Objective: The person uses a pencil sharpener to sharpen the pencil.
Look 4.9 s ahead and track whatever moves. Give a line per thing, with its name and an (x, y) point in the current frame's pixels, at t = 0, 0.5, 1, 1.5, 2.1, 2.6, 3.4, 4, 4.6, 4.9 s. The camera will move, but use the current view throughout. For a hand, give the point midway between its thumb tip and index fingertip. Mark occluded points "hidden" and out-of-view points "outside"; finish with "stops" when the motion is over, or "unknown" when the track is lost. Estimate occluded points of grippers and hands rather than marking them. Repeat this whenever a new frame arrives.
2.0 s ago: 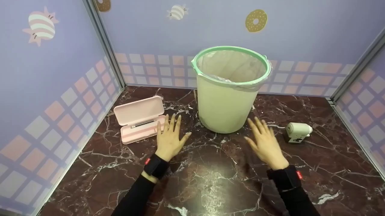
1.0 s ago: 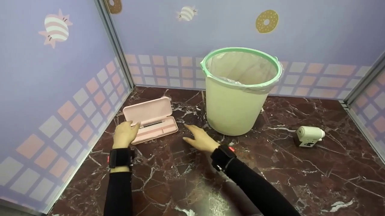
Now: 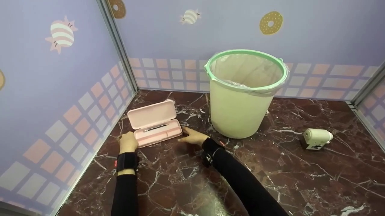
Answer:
pink pencil case: (155, 125) (161, 130) (170, 136) (187, 142) (205, 149) (220, 151) (225, 150) stops
dark pencil: (156, 127) (162, 133) (171, 139) (188, 144) (205, 151) (219, 153) (224, 152) stops
left hand: (131, 137) (134, 139) (142, 146) (159, 151) (176, 157) (190, 158) (199, 152) (216, 149) stops
right hand: (178, 131) (184, 133) (193, 142) unknown

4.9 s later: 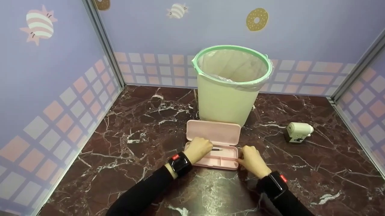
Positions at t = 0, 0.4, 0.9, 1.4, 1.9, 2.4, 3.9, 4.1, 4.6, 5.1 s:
dark pencil: (212, 149) (211, 146) (209, 142) (207, 142) (206, 142) hidden (208, 143) (208, 144) (219, 147) (233, 149)
white hand-crank pencil sharpener: (298, 132) (298, 132) (298, 132) (298, 132) (296, 132) (296, 133) (264, 153) (260, 154) (255, 155) (256, 155)
left hand: (204, 145) (203, 142) (199, 139) stops
right hand: (235, 158) (234, 158) (252, 140) (288, 124) (293, 126) (295, 126) (261, 148) (257, 150) (252, 151) (252, 151)

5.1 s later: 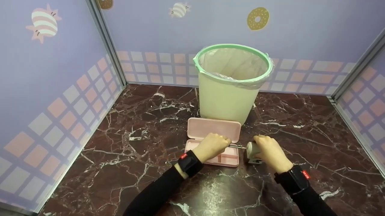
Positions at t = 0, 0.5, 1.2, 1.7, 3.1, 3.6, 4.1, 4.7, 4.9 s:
dark pencil: (233, 146) (237, 147) (242, 146) (242, 147) (236, 146) stops
left hand: (221, 141) (226, 142) (231, 143) (233, 144) (260, 147) stops
right hand: (253, 148) (253, 148) (252, 148) (253, 148) (268, 155) (269, 161) (275, 158) (273, 139) (270, 138)

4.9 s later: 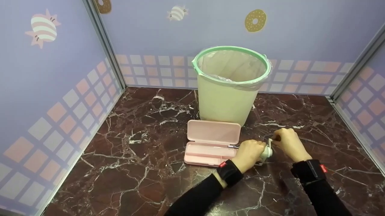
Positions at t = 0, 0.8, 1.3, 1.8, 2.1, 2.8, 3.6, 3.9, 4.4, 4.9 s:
right hand: (270, 139) (268, 142) (268, 149) (267, 159) (268, 163) (273, 159) (271, 140) (268, 137) (266, 139) (267, 147)

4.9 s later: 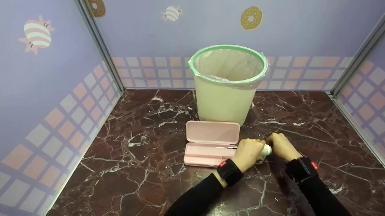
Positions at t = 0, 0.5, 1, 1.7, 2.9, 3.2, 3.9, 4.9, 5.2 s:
right hand: (267, 146) (266, 157) (269, 163) (274, 154) (269, 143) (267, 152) (268, 160) (269, 162) (272, 161)

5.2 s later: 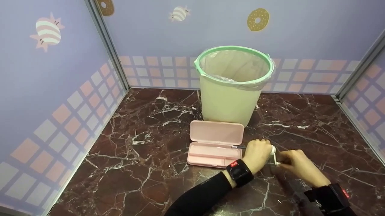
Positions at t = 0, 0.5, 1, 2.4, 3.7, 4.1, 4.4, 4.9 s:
right hand: (276, 163) (278, 159) (280, 151) (273, 145) (272, 161) (276, 164) (278, 163) (277, 157)

